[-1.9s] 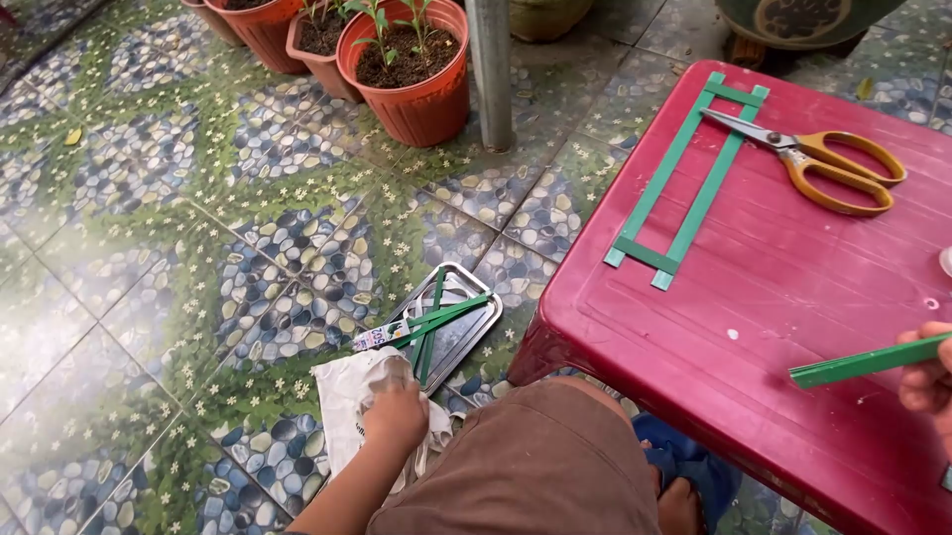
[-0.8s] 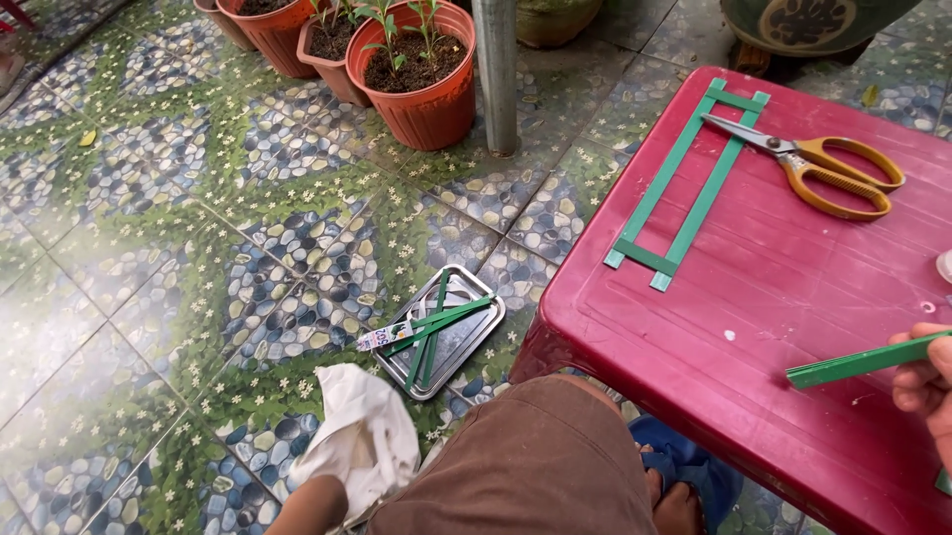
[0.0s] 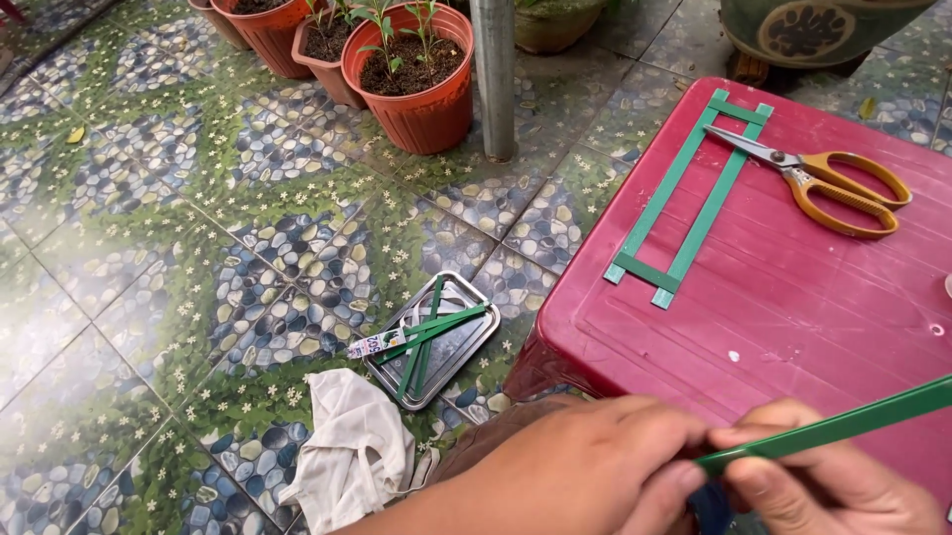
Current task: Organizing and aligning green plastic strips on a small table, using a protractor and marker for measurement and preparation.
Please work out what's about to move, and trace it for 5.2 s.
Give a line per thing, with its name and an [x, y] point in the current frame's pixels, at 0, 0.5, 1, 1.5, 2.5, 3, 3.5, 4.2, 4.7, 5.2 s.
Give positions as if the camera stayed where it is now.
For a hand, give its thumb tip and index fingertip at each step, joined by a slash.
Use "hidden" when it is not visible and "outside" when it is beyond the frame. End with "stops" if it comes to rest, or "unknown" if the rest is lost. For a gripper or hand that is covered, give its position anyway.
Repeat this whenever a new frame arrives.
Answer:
small stack of short green strips: [833, 427] [438, 306] [446, 328] [461, 340] [461, 340] [461, 340] hidden hidden hidden hidden
left hand: [693, 482]/[702, 443] [428, 356]/[427, 362] [426, 369]/[427, 359] [428, 367]/[440, 350] [463, 256]/[468, 237] [903, 168]/[944, 145] [823, 214]/[841, 211] [846, 215]/[872, 216] [837, 211]/[859, 215] [826, 211]/[849, 214]
right hand: [734, 470]/[723, 432] [773, 412]/[748, 374] [777, 431]/[755, 398] [802, 440]/[772, 413] [732, 360]/[712, 345] outside outside outside outside outside

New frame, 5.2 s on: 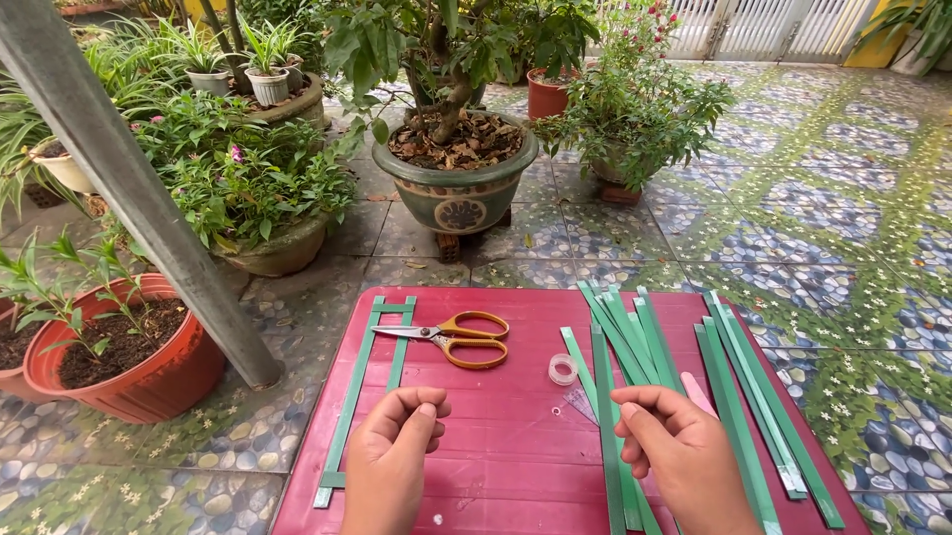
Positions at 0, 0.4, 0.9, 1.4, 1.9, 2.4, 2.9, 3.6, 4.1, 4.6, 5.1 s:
large bundle of long green strips: [643, 364] [643, 364] [643, 364] [643, 364] [643, 364] [643, 364] [662, 413] [661, 419] stops
left hand: [426, 409]/[444, 401] [426, 408]/[444, 401] [430, 413]/[448, 405] [430, 418]/[449, 410] [441, 421]/[457, 411] [442, 424]/[461, 413] [447, 431]/[466, 418] [458, 434]/[475, 425] [465, 437]/[481, 430] stops
right hand: [632, 409]/[610, 405] [631, 411]/[609, 404] [637, 409]/[617, 402] [665, 411]/[655, 401] [666, 440]/[689, 426] [661, 424]/[693, 413] [669, 438]/[695, 415] [656, 453]/[686, 462] [668, 466]/[683, 467] [657, 462]/[682, 467] [653, 463]/[676, 474]

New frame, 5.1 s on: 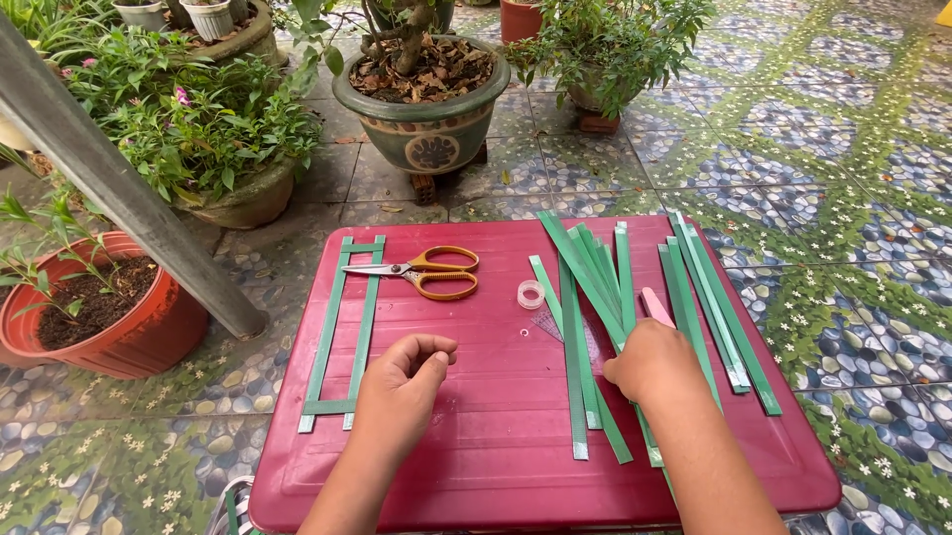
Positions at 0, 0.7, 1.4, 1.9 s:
large bundle of long green strips: [620, 330] [619, 329] [613, 323] [605, 284]
right hand: [614, 369]/[634, 376] [616, 374]/[633, 368] [613, 363]/[635, 370] [621, 336]/[628, 335]

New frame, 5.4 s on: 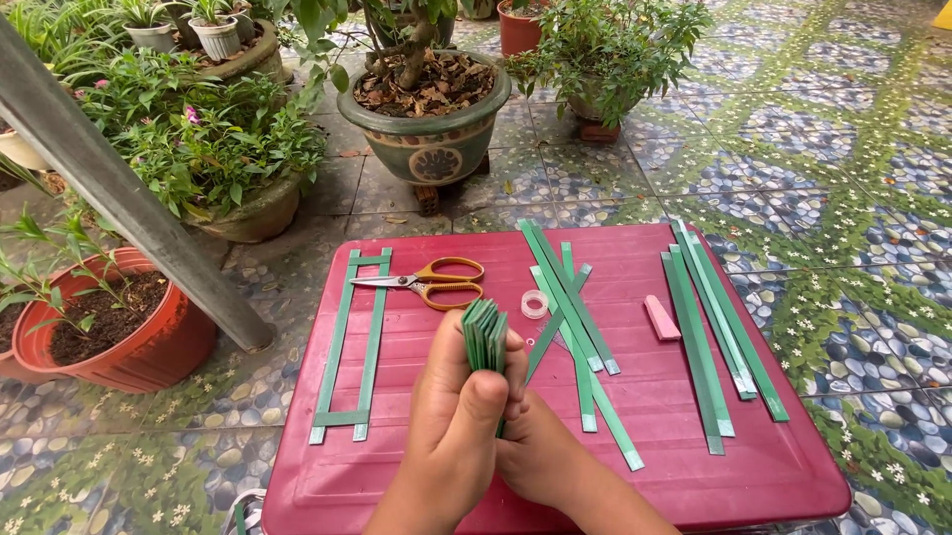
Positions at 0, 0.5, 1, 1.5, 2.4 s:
thin bunch of long green strips: [570, 327] [564, 323] [588, 335] [594, 326] [603, 220]
left hand: [482, 371]/[519, 346] [466, 355]/[504, 341] [465, 353]/[501, 338] [469, 353]/[504, 339] [505, 348]/[498, 309]
right hand: [447, 526]/[443, 525] [519, 338]/[593, 324] [624, 364]/[610, 359] [626, 371]/[627, 374] [591, 355]/[575, 348]

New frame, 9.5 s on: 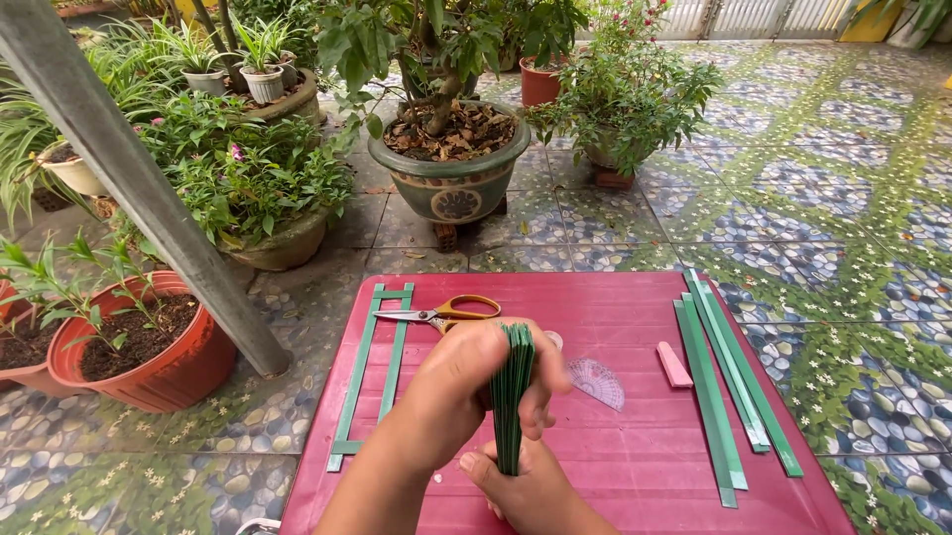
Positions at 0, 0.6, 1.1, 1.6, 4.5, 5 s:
large bundle of long green strips: [509, 398] [520, 414] [485, 386] [460, 393] [482, 449] [487, 435]
left hand: [507, 332]/[557, 381] [563, 342]/[536, 402] [510, 339]/[477, 396] [467, 341]/[451, 390] [574, 433]/[500, 489] [569, 442]/[488, 475]
right hand: [462, 459]/[495, 502] [465, 461]/[495, 491] [451, 504]/[472, 509] [445, 513]/[469, 525] unknown

